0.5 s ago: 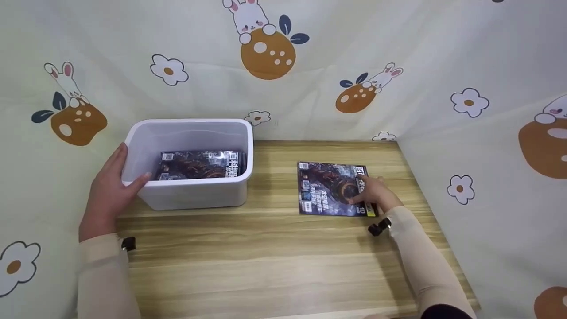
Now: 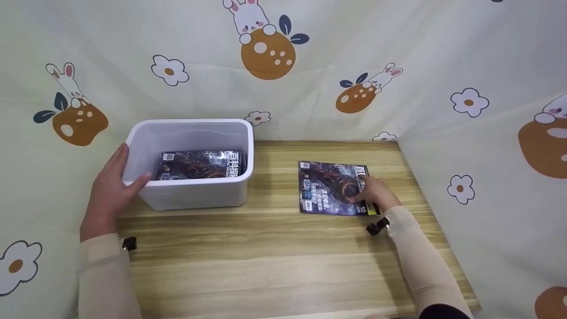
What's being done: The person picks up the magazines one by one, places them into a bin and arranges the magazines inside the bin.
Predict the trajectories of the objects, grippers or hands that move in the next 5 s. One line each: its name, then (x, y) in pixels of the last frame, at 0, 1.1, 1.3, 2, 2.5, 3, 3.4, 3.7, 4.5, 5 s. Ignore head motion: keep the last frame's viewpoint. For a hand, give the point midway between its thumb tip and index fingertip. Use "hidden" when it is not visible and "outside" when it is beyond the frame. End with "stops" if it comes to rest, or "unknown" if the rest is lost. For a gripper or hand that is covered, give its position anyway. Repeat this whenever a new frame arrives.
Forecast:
dark-covered magazine: (337, 188) (329, 183) (329, 179) (319, 159) (305, 147) (285, 141) (262, 143) (248, 142) (223, 144) (211, 144)
right hand: (353, 191) (348, 178) (349, 174) (343, 158) (331, 146) (312, 141) (289, 139) (276, 137) (249, 135) (237, 136)

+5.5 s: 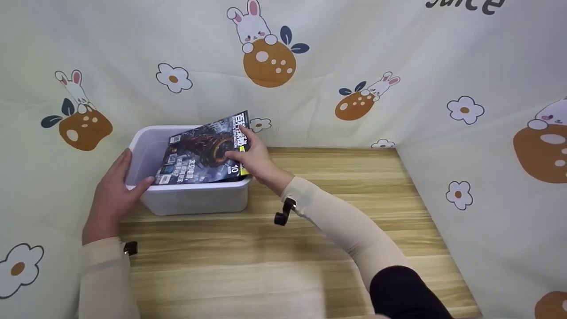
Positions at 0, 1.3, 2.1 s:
dark-covered magazine: (205, 152) (199, 157) (199, 164)
right hand: (230, 142) (219, 146) (212, 153)

